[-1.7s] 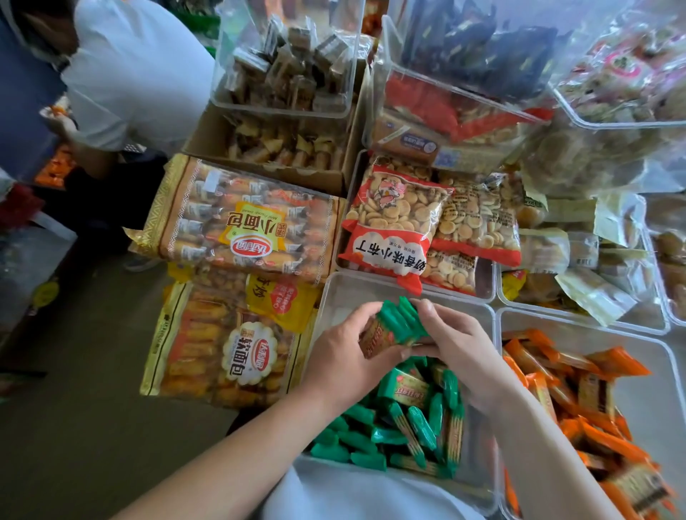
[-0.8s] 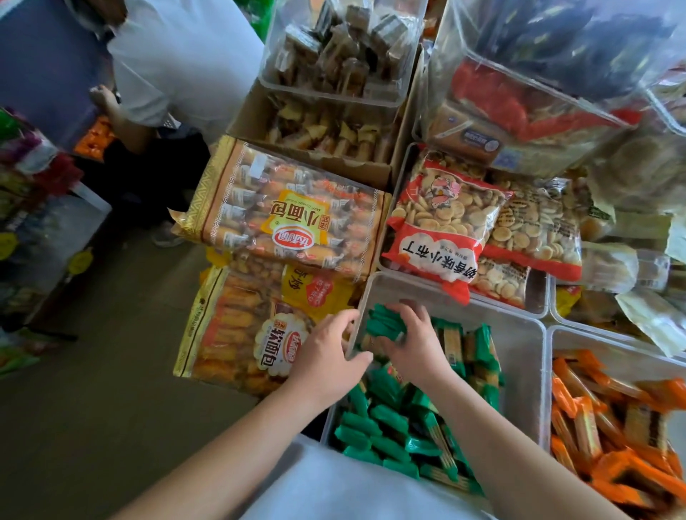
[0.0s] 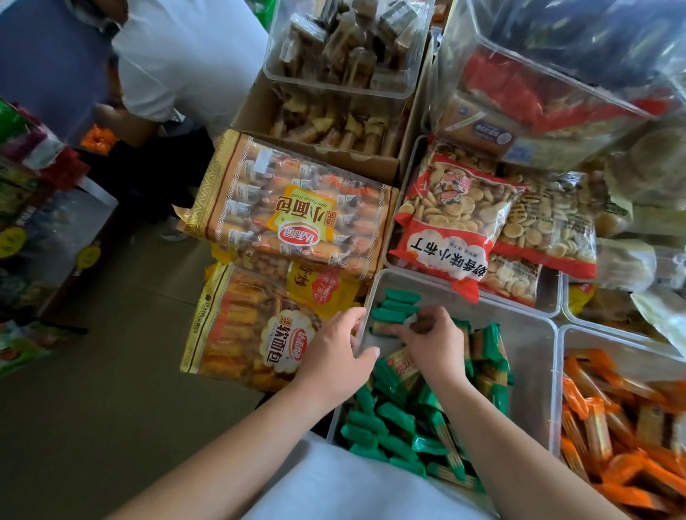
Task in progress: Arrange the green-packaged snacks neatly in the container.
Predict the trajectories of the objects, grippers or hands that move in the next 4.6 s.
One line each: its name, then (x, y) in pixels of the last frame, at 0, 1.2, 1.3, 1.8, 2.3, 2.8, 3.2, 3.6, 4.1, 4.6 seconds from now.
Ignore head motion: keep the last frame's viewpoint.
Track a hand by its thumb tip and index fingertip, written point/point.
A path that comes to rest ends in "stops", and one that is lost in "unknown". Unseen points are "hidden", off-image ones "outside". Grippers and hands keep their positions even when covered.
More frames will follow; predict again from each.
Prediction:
green biscuit packet: hidden (396, 367) (408, 340) (409, 341) (389, 339) stops
green biscuit packet: hidden hidden hidden hidden (365, 398) (363, 394) (396, 384) (414, 384) (388, 354) (389, 353)
left hand: (375, 342)/(366, 303) (369, 359)/(369, 336) (372, 359)/(369, 334) (365, 338)/(367, 312) (353, 356)/(351, 328) (345, 377)/(345, 356) (359, 380)/(359, 354) (397, 385)/(392, 351) (361, 364)/(357, 335) (369, 365)/(367, 341)
right hand: (392, 323)/(418, 314) (401, 368)/(400, 347) (410, 348)/(418, 339) (417, 344)/(418, 329) (399, 345)/(412, 336) (356, 405)/(354, 368) (422, 368)/(405, 350) (436, 367)/(430, 353) (388, 353)/(390, 335) (418, 354)/(412, 338)

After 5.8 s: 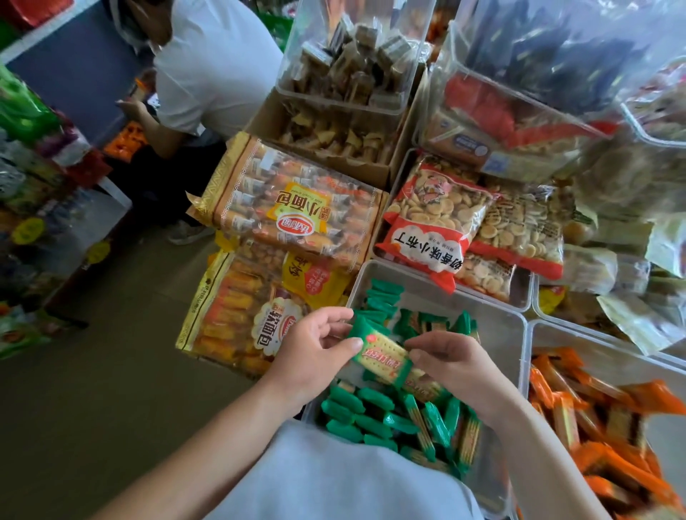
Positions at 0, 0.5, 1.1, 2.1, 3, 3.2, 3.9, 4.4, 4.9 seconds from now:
green biscuit packet: (381, 354) (368, 344) (360, 349) stops
green biscuit packet: hidden hidden hidden (383, 402) (419, 357) (432, 359) (359, 352) (361, 362) (355, 356)
green biscuit packet: hidden hidden hidden (438, 407) (470, 380) (477, 376) (428, 375) (404, 395) (353, 378)
left hand: (358, 341)/(353, 312) (323, 340)/(330, 318) (336, 379)/(343, 361) (386, 409)/(393, 379) (420, 325)/(423, 329) (428, 322)/(429, 330) (354, 333)/(363, 320) (359, 341)/(359, 342) (323, 341)/(329, 338)
right hand: (412, 354)/(406, 346) (374, 347)/(376, 329) (373, 381)/(380, 366) (413, 407)/(425, 366) (463, 385)/(464, 377) (478, 380)/(473, 373) (438, 373)/(439, 370) (417, 398)/(427, 384) (360, 375)/(365, 355)

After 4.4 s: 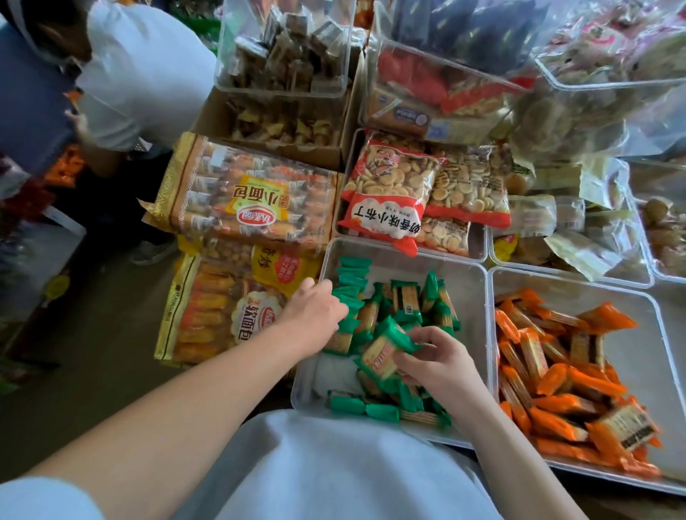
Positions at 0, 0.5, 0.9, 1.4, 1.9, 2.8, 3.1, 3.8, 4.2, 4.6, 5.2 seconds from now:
green biscuit packet: (383, 353) (336, 351) (332, 346) stops
green biscuit packet: (346, 404) (346, 404) (351, 407) (341, 404) (319, 378) (316, 356) (320, 357) (316, 339) (310, 359) (321, 356) (377, 297)
green biscuit packet: (383, 413) (383, 413) (383, 413) (374, 403) (366, 361) (333, 385) (332, 387) (333, 380) stops
left hand: (336, 316)/(336, 318) (300, 320)/(305, 317) (345, 395)/(353, 387) (334, 386)/(349, 383) (317, 363)/(327, 342) (306, 341)/(314, 324) (305, 340)/(312, 314) (301, 326)/(302, 308) (295, 346)/(293, 328) (310, 346)/(314, 327) (368, 286)/(369, 267)
right hand: (396, 354)/(403, 340) (342, 348)/(344, 329) (362, 367)/(364, 351) (386, 403)/(371, 391) (392, 350)/(384, 338) (343, 373)/(342, 372) (349, 378)/(343, 372) (358, 363)/(347, 353) (340, 344)/(347, 333) (358, 342)/(352, 328) (385, 297)/(383, 264)

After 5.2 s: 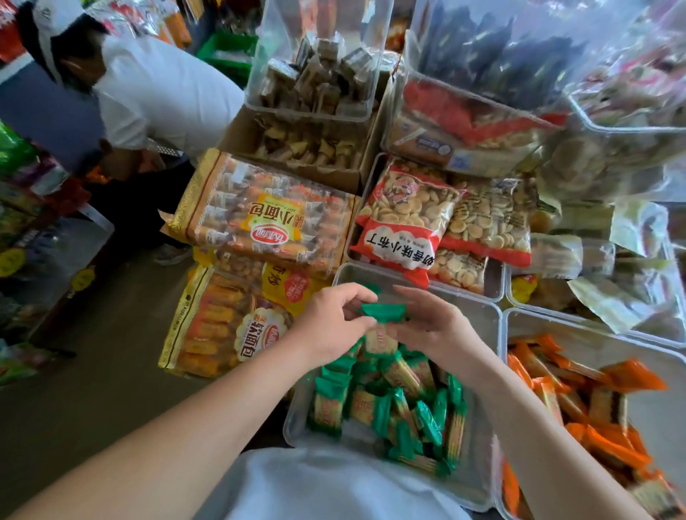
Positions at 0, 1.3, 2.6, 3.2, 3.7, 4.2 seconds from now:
green biscuit packet: (382, 330) (404, 314) (394, 305) stops
green biscuit packet: hidden hidden (425, 364) (449, 345) (464, 345) (483, 331)
left hand: (373, 318)/(376, 298) (437, 367)/(409, 338) (429, 389)/(412, 347) (412, 348)/(405, 329) (437, 361)/(414, 376) (408, 342)/(413, 355)
right hand: (390, 331)/(391, 296) (411, 316)/(410, 298) (436, 338)/(441, 332) (466, 332)/(475, 310) (482, 336)/(497, 310) (501, 323)/(520, 304)

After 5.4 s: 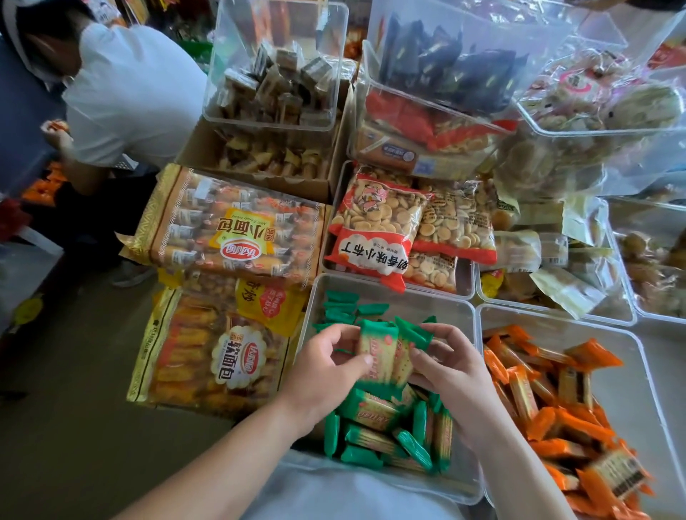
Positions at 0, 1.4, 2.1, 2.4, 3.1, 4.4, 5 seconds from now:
green biscuit packet: (405, 352) (374, 309) (369, 314) stops
green biscuit packet: (376, 352) (368, 319) (366, 324) stops
green biscuit packet: hidden hidden hidden (386, 341) (386, 351) (361, 347) (368, 358)
green biscuit packet: hidden (398, 381) (398, 381) (398, 381) (398, 381) (409, 350) (375, 348)
left hand: (369, 355)/(371, 336) (361, 320)/(371, 294) (360, 341)/(363, 327) (364, 368)/(369, 354) (382, 355)/(379, 332) (355, 350)/(354, 327) (367, 359)/(366, 333)
right hand: (414, 350)/(415, 334) (403, 333)/(393, 319) (380, 326)/(385, 324) (383, 347)/(385, 337) (397, 340)/(386, 332) (420, 332)/(418, 329) (390, 328)/(377, 334)

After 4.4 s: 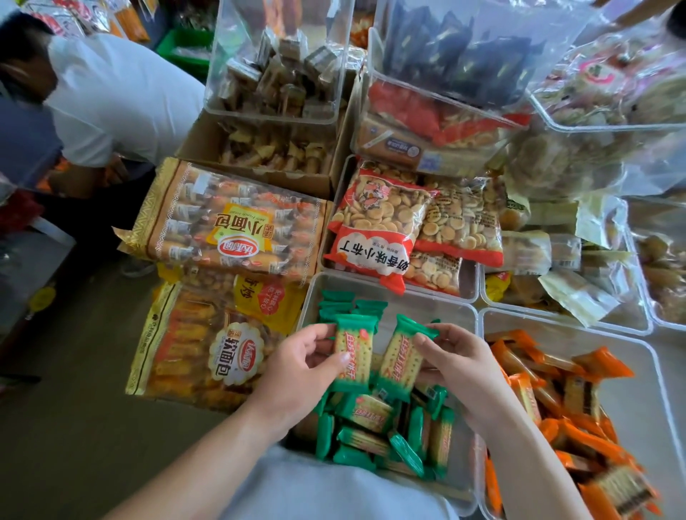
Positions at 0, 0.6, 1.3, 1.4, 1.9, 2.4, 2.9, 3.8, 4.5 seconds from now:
green biscuit packet: (354, 352) (360, 363) (324, 350) (329, 357) (333, 370) (343, 374) (385, 359) (464, 358) (367, 340)
green biscuit packet: (403, 357) (366, 356) (329, 340) (333, 348) (336, 361) (348, 367) (387, 352) (473, 349) (368, 335)
green biscuit packet: hidden hidden (373, 366) (374, 364) (372, 383) (408, 405) (377, 396) (449, 373) (363, 353)
green biscuit packet: hidden hidden hidden hidden hidden hidden hidden (388, 397) (324, 390)
left hand: (347, 354)/(348, 330) (359, 365)/(360, 337) (321, 340)/(313, 308) (325, 348)/(318, 315) (330, 361)/(321, 327) (339, 363)/(328, 324) (382, 376)/(366, 327) (378, 393)/(383, 378) (318, 381)/(315, 344)
right hand: (416, 338)/(415, 334) (384, 334)/(371, 338) (386, 340)/(383, 340) (373, 351)/(377, 355) (377, 368)/(376, 366) (421, 404)/(413, 392) (380, 379)/(387, 335) (455, 364)/(467, 346) (359, 353)/(368, 329)

